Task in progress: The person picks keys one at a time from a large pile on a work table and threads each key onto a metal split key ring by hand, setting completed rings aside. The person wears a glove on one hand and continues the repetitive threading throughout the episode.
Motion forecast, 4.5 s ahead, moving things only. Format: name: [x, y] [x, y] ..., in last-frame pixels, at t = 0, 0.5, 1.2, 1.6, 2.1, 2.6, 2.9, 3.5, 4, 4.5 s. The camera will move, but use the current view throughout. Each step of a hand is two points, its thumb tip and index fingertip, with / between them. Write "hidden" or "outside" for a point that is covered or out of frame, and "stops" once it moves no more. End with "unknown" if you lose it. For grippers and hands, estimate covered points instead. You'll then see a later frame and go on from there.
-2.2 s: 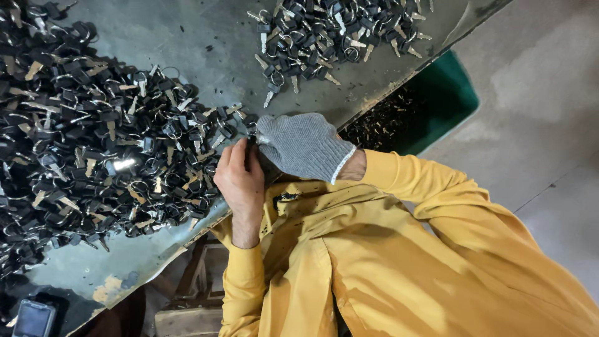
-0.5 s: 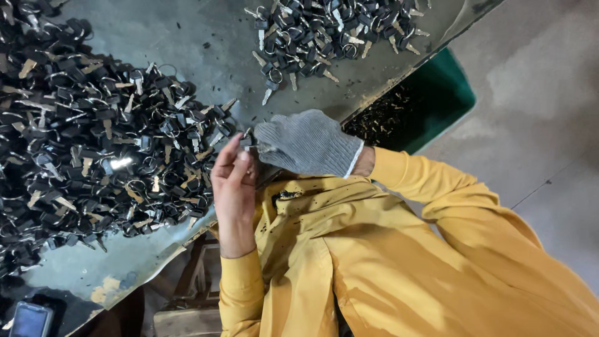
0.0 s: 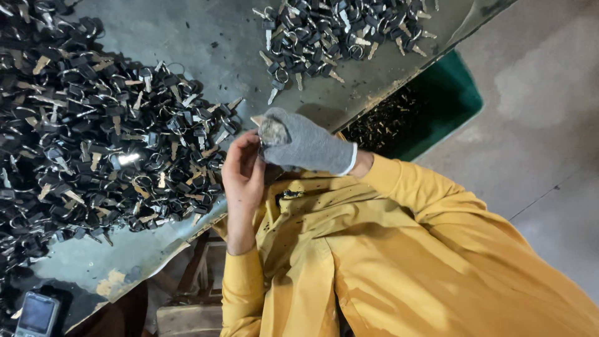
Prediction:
small blade tool with wrapped handle: [270, 130] [264, 144] [268, 145] [270, 146] [260, 137] [260, 141] [261, 143] [262, 139] [262, 126] [272, 122]
black-headed keys on a ring: [260, 142] [255, 131] [256, 126] [256, 139] [247, 110] [280, 70] stops
black-headed keys on a ring: hidden hidden hidden hidden [227, 121] [241, 129] [242, 130] [239, 127] [249, 131] [256, 137]
left hand: [262, 154]/[256, 136] [252, 155]/[247, 146] [254, 154]/[252, 131] [258, 154]/[248, 135] [237, 135]/[222, 129] [246, 149]/[239, 144] [246, 150]/[242, 144] [246, 152]/[240, 129] [246, 158]/[241, 142] [254, 145]/[248, 140]
right hand: [265, 157]/[259, 123] [270, 153]/[266, 129] [267, 160]/[269, 143] [267, 156]/[276, 140] [266, 140]/[268, 128] [267, 151]/[269, 137] [266, 153]/[268, 138] [267, 149]/[269, 132] [255, 150]/[254, 143] [277, 130]/[275, 107]

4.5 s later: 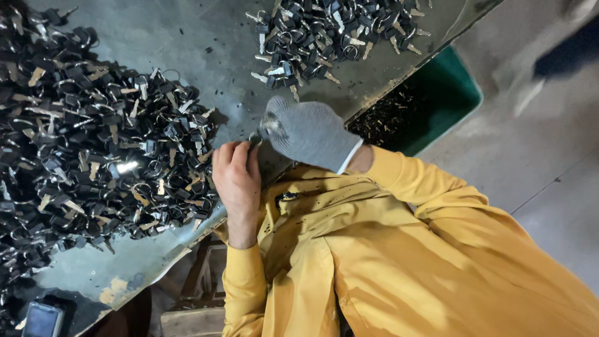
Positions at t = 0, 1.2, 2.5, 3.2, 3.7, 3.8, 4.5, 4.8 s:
small blade tool with wrapped handle: [270, 124] [263, 149] [261, 143] [248, 111] [246, 121] [251, 116] [255, 142] [263, 141]
black-headed keys on a ring: [254, 140] [249, 137] [244, 142] [283, 76] [283, 76] [283, 76] hidden hidden
black-headed keys on a ring: hidden hidden hidden [195, 115] [240, 136] [243, 136] stops
left hand: [252, 149]/[246, 144] [249, 159]/[244, 150] [245, 152]/[236, 131] [207, 133]/[203, 112] [239, 144]/[235, 138] [244, 145]/[241, 139] [245, 149]/[241, 142] [244, 151]/[238, 143]
right hand: [274, 133]/[272, 110] [265, 159]/[274, 143] [255, 158]/[264, 151] [246, 133]/[246, 108] [246, 144]/[244, 114] [252, 129]/[252, 100] [262, 162]/[261, 139] [268, 154]/[269, 133]

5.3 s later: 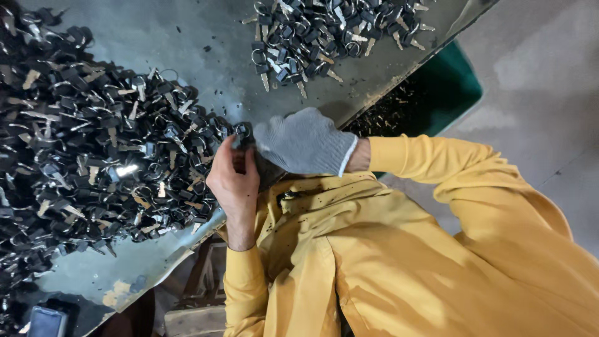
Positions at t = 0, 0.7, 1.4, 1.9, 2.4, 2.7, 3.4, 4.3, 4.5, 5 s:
small blade tool with wrapped handle: [263, 143] [262, 148] [267, 128] [261, 141] [254, 143] hidden hidden [265, 142] [261, 136] [252, 120]
black-headed keys on a ring: [242, 134] [246, 138] [260, 148] [250, 138] [244, 140] [244, 144] [243, 146] [246, 137] [248, 136] [264, 118]
left hand: [248, 150]/[235, 138] [245, 150]/[235, 130] [255, 152]/[252, 143] [247, 148]/[242, 146] [243, 152]/[237, 147] [241, 157]/[235, 149] [245, 162]/[240, 150] [247, 151]/[239, 140] [253, 152]/[249, 146] [231, 140]/[227, 120]
right hand: [263, 154]/[265, 135] [258, 157]/[264, 141] [264, 157]/[252, 132] [269, 155]/[267, 135] [261, 155]/[259, 137] [259, 161]/[258, 143] [258, 158]/[259, 142] [265, 154]/[272, 136] [258, 151]/[266, 134] [259, 134]/[260, 108]

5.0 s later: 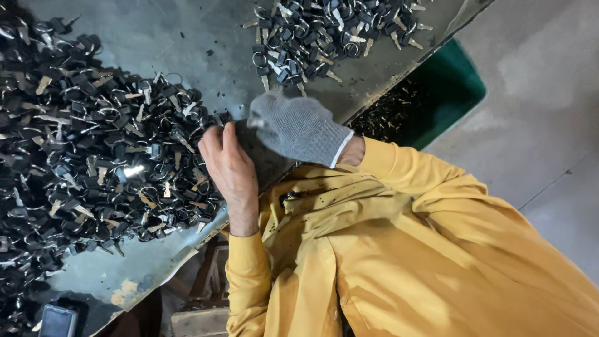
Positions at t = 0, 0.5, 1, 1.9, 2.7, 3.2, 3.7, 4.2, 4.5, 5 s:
small blade tool with wrapped handle: [255, 122] [260, 136] [259, 140] [262, 151] [265, 125] [265, 125] [266, 125] [266, 125] [255, 145] [259, 151]
black-headed keys on a ring: [266, 119] [282, 100] [282, 100] [282, 100] hidden hidden hidden hidden hidden hidden
black-headed keys on a ring: [221, 123] [248, 138] [246, 135] [246, 142] [252, 140] [253, 135] [251, 133] [256, 120] [265, 109] [265, 109]
black-headed keys on a ring: hidden hidden hidden hidden hidden hidden hidden hidden [229, 139] [243, 138]
left hand: [234, 141]/[230, 122] [246, 148]/[240, 143] [247, 150]/[235, 144] [243, 153]/[241, 135] [251, 149]/[244, 143] [252, 154]/[246, 149] [252, 156]/[233, 140] [253, 160]/[249, 145] [242, 154]/[228, 140] [249, 155]/[243, 151]
right hand: [262, 135]/[262, 110] [270, 155]/[263, 134] [263, 152]/[259, 131] [257, 157]/[257, 137] [275, 149]/[268, 117] [265, 158]/[255, 129] [272, 160]/[264, 132] [273, 148]/[267, 123] [267, 160]/[260, 136] [268, 160]/[263, 140]

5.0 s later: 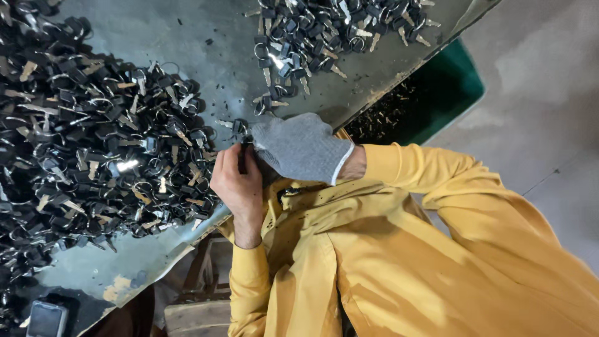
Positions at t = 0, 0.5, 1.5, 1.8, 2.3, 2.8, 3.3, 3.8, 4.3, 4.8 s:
small blade tool with wrapped handle: [257, 146] hidden hidden [286, 130] [295, 110] [291, 108] [297, 110] [291, 109] [298, 103] [297, 109]
black-headed keys on a ring: [241, 132] [241, 135] [249, 133] [260, 123] [265, 109] [269, 107] [270, 104] [270, 115] [280, 108] [274, 107]
left hand: [246, 149]/[240, 145] [243, 151]/[237, 145] [251, 156]/[246, 138] [268, 127]/[250, 109] [272, 131]/[258, 111] [277, 135]/[271, 127] [275, 118]/[257, 100] [269, 124]/[253, 111] [285, 115]/[271, 102] [276, 128]/[271, 124]
right hand: [267, 155]/[262, 135] [263, 150]/[258, 132] [274, 158]/[272, 146] [283, 138]/[287, 121] [290, 122]/[296, 102] [290, 117]/[299, 99] [296, 121]/[304, 103] [289, 129]/[279, 112] [296, 118]/[289, 87] [293, 119]/[301, 102]

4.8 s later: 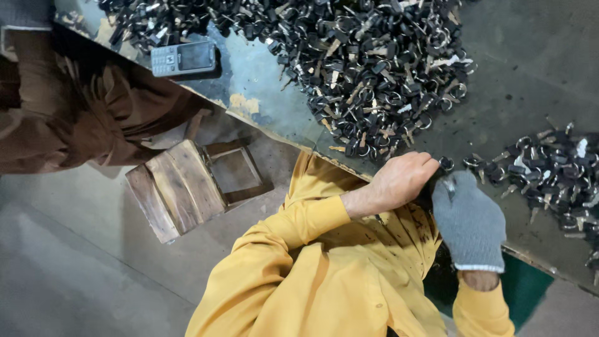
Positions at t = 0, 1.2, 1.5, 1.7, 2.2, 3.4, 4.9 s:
small blade tool with wrapped handle: [449, 185] hidden hidden hidden [411, 168] [454, 166] [480, 184]
black-headed keys on a ring: [445, 165] [415, 167] [409, 149] [411, 145] [401, 150] hidden hidden
black-headed keys on a ring: hidden hidden hidden hidden hidden [369, 128] [460, 178]
left hand: [427, 174]/[431, 169] [396, 171]/[405, 168] [385, 155]/[398, 146] [388, 155]/[402, 140] [382, 149]/[394, 139] [359, 153]/[385, 133] [469, 185]/[485, 171]
right hand: [440, 185]/[456, 185] [422, 176]/[429, 179] [407, 170]/[419, 172] [403, 161]/[417, 160] [402, 173]/[420, 165] [445, 168]/[463, 161] [452, 190]/[470, 171]

